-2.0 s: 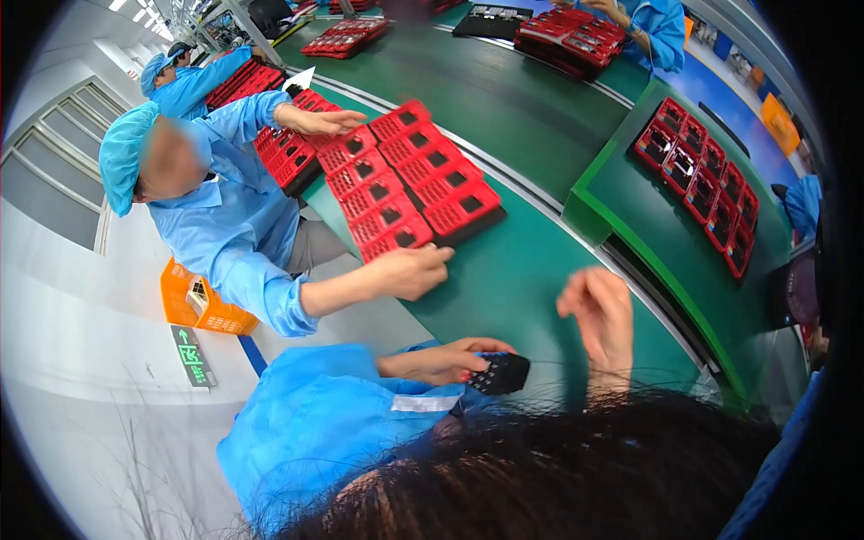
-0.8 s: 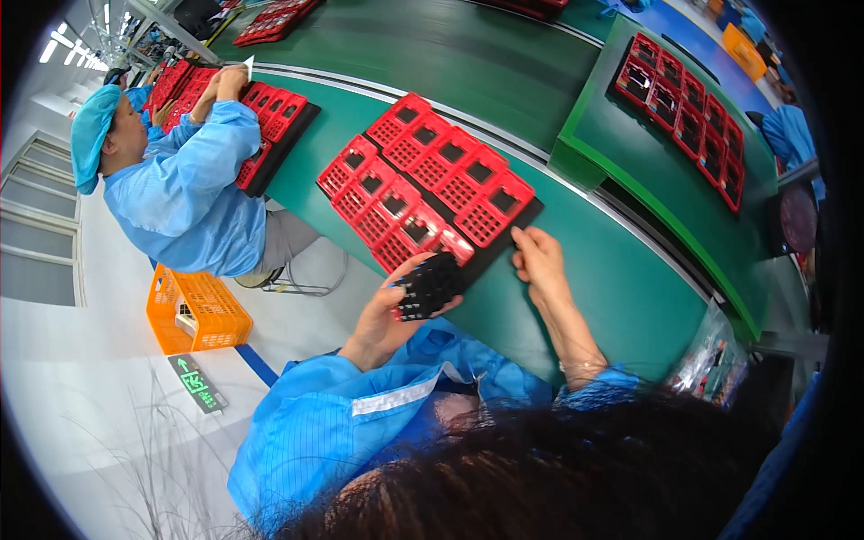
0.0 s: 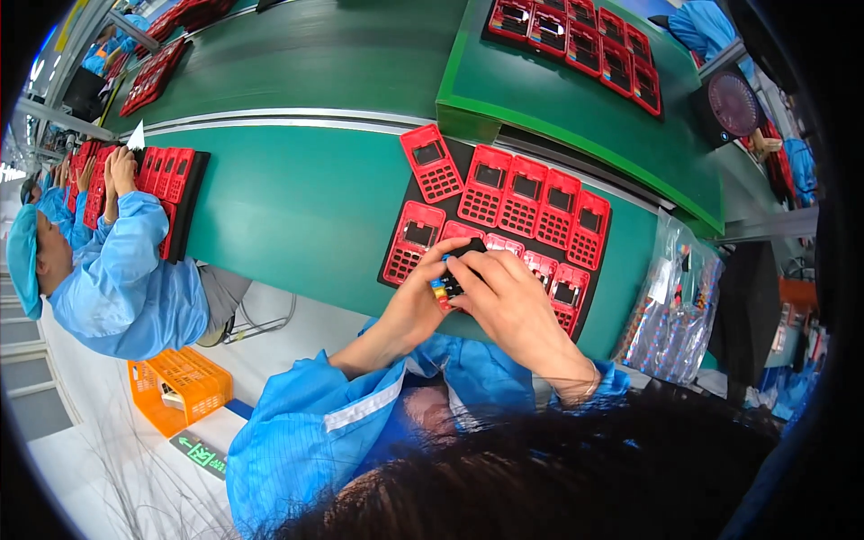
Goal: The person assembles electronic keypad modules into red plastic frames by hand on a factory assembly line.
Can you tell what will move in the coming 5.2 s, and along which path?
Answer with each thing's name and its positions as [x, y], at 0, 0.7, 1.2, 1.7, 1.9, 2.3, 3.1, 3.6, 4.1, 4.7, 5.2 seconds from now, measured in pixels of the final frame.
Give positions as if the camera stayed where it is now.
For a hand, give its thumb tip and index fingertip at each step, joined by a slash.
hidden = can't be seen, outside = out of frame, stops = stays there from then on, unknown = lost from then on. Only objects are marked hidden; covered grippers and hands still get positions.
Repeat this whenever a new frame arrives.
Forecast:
stack of black keypads: [456, 273] [403, 256] [399, 260] [407, 261] [413, 254] [412, 249] [428, 265] [429, 266] [438, 263] stops
black keypad with colored keys: hidden hidden hidden hidden hidden hidden hidden hidden hidden [478, 262] [518, 215]
left hand: [443, 269]/[462, 239] [376, 239]/[398, 224] [372, 246]/[394, 229] [384, 246]/[405, 228] [390, 243]/[410, 223] [399, 247]/[412, 218] [414, 260]/[425, 233] [413, 261]/[424, 234] [422, 262]/[433, 232] [414, 253]/[428, 225] [421, 257]/[434, 232]
right hand: [467, 303]/[456, 266] [450, 181]/[445, 168] [450, 203]/[437, 185] [437, 206]/[440, 178] [440, 205]/[440, 179] [425, 276]/[412, 253] [496, 194]/[494, 187] [496, 217]/[489, 202] [468, 222]/[462, 202] [489, 271]/[481, 253] [525, 239]/[520, 218]

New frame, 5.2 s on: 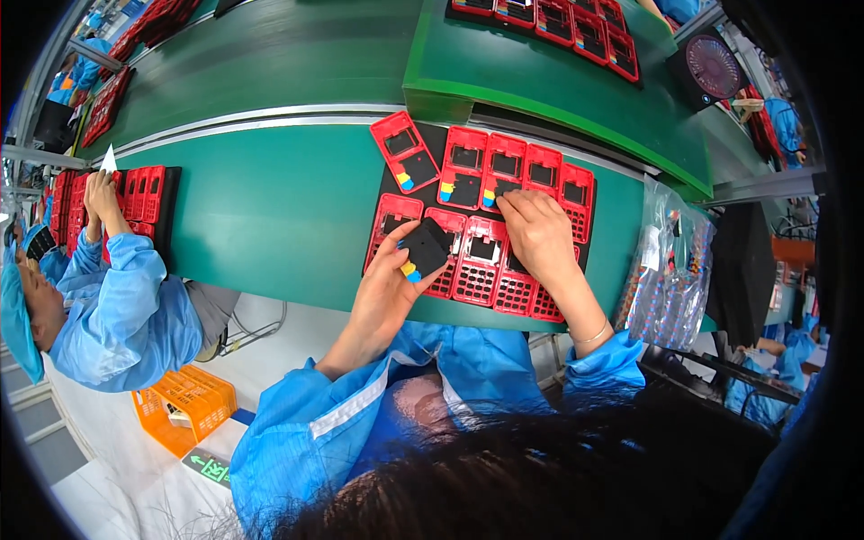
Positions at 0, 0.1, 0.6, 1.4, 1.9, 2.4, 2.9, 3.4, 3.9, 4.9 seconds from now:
stack of black keypads: [424, 250] [425, 250] [435, 251] [456, 256] [467, 263] [462, 252] [466, 256] [471, 257] [477, 257] [481, 259]
black keypad with colored keys: hidden hidden hidden hidden hidden [529, 242] [538, 206] stops
left hand: [406, 249]/[417, 222] [406, 250]/[417, 223] [417, 249]/[429, 220] [440, 254]/[453, 227] [448, 258]/[462, 232] [441, 243]/[458, 227] [445, 248]/[460, 230] unknown
right hand: [512, 220]/[504, 199] [511, 224]/[502, 201] [509, 204]/[503, 189] [475, 286]/[470, 265] [484, 282]/[485, 264] [548, 232]/[548, 222] [554, 203]/[554, 192] [546, 214]/[541, 201] [527, 219]/[524, 203] [580, 234]/[580, 223]

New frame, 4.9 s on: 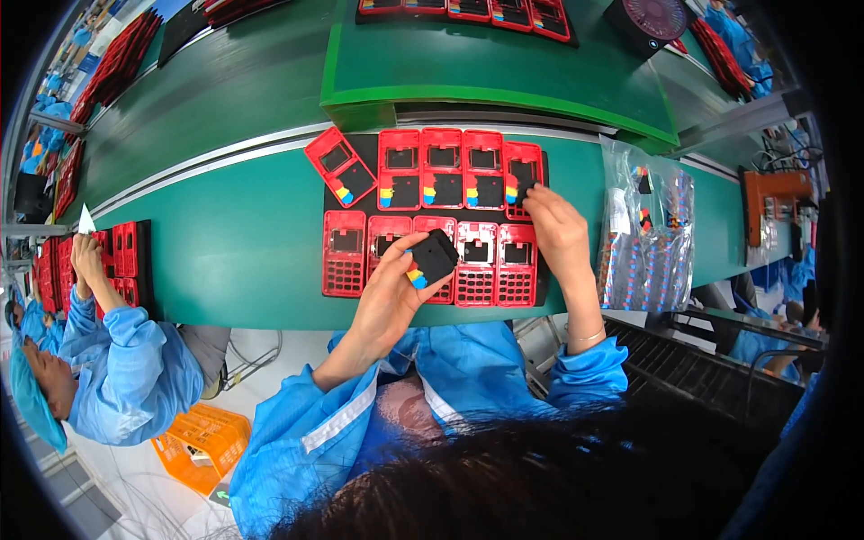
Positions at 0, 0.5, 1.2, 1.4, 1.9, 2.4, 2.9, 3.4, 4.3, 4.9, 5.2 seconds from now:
stack of black keypads: [431, 259] [434, 261] [438, 264] [443, 260] [440, 263] [433, 264] [430, 262] [452, 265] [413, 264] [429, 263] [430, 263]
black keypad with colored keys: [521, 185] [525, 204] stops
right hand: [536, 213]/[533, 202] [537, 232]/[532, 217] [529, 205]/[527, 198] [527, 201]/[526, 192] [519, 212]/[521, 203] [452, 284]/[438, 250] [448, 293]/[435, 264] [459, 275]/[468, 262] [542, 296]/[543, 279] [525, 294]/[523, 277] [535, 295]/[527, 271]

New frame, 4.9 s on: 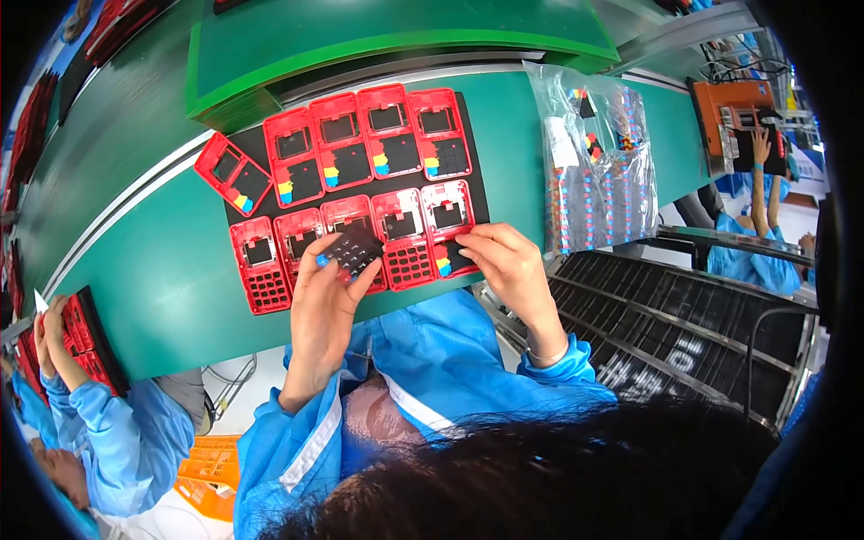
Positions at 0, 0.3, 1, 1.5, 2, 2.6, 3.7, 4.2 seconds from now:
stack of black keypads: [351, 251] [352, 250] [371, 253] [386, 264] [346, 255] [354, 254] [365, 302] [296, 278]
left hand: [330, 261]/[334, 232] [330, 261]/[336, 231] [349, 261]/[363, 233] [354, 265]/[374, 241] [324, 265]/[327, 237] [331, 265]/[341, 237] [336, 296]/[345, 283] [282, 286]/[275, 252]
right hand: [471, 257]/[463, 240] [483, 254]/[467, 231] [453, 258]/[446, 235] [410, 277]/[411, 264] [430, 286]/[420, 279] [427, 274]/[420, 267] [386, 328]/[373, 328] [376, 268]/[364, 253]

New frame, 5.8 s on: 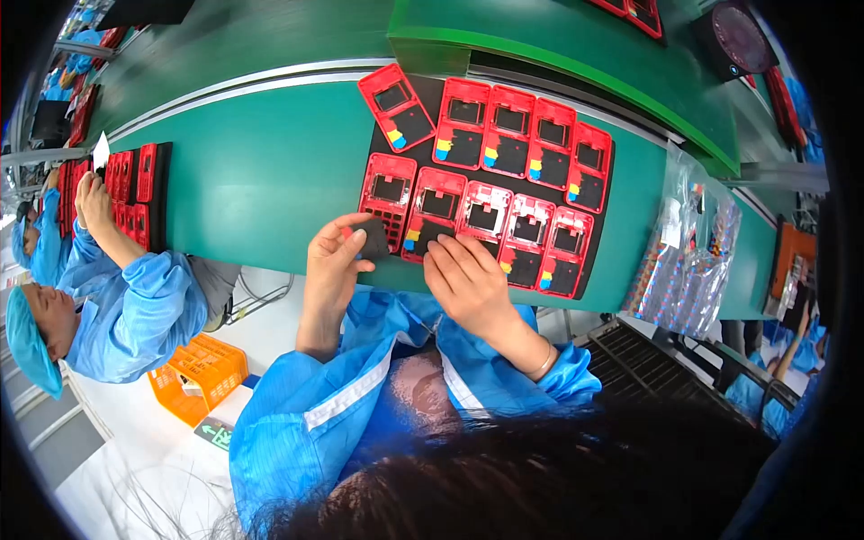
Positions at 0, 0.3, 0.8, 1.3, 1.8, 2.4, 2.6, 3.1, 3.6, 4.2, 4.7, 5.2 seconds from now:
black keypad with colored keys: hidden hidden hidden [402, 225] [378, 234] hidden hidden hidden [377, 244] stops
left hand: [360, 235]/[364, 212] [360, 235]/[366, 216] [367, 234]/[372, 205] [362, 252]/[342, 204] [376, 253]/[379, 217] [374, 256]/[386, 230] [372, 257]/[388, 228] [374, 263]/[388, 227] [415, 151]/[416, 114] [406, 184]/[412, 145] [421, 182]/[421, 135] [468, 184]/[483, 140]
right hand: [437, 274]/[434, 258] [440, 280]/[434, 261] [442, 266]/[432, 241] [413, 231]/[413, 215] [388, 234]/[388, 210] [401, 260]/[397, 236] [397, 256]/[393, 227] [396, 251]/[402, 221] [448, 172]/[454, 148] [443, 176]/[453, 151] [441, 176]/[449, 147] [505, 169]/[508, 150]

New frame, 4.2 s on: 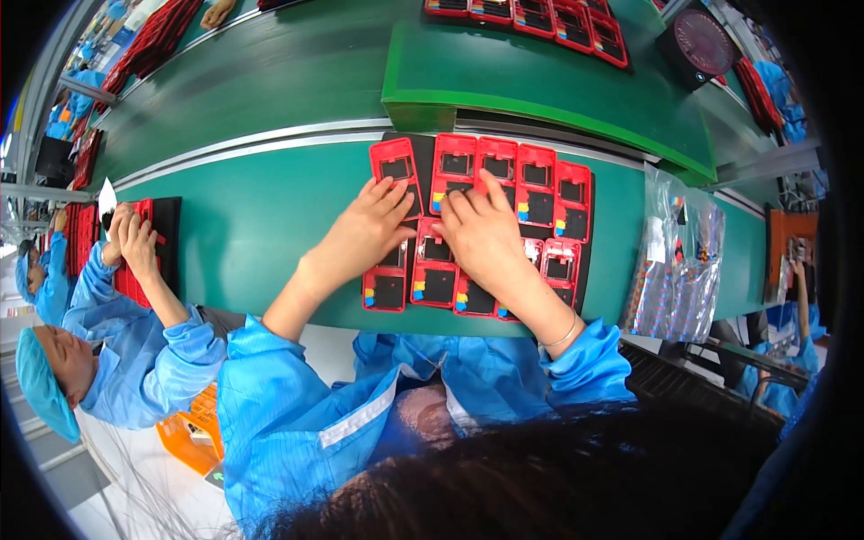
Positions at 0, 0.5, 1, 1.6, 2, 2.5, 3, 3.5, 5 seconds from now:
left hand: [409, 235]/[412, 199] [421, 232]/[419, 188] [465, 232]/[475, 190] [501, 235]/[509, 197] [504, 245]/[507, 197] [527, 241]/[538, 195] [537, 245]/[544, 205] [538, 242]/[547, 203] [491, 332]/[504, 303]
right hand: [441, 226]/[449, 203] [440, 226]/[445, 199] [497, 214]/[499, 197] [533, 217]/[535, 203] [530, 219]/[528, 200] [569, 226]/[568, 215] [576, 235]/[576, 224] [570, 228]/[570, 214] [524, 319]/[528, 301]

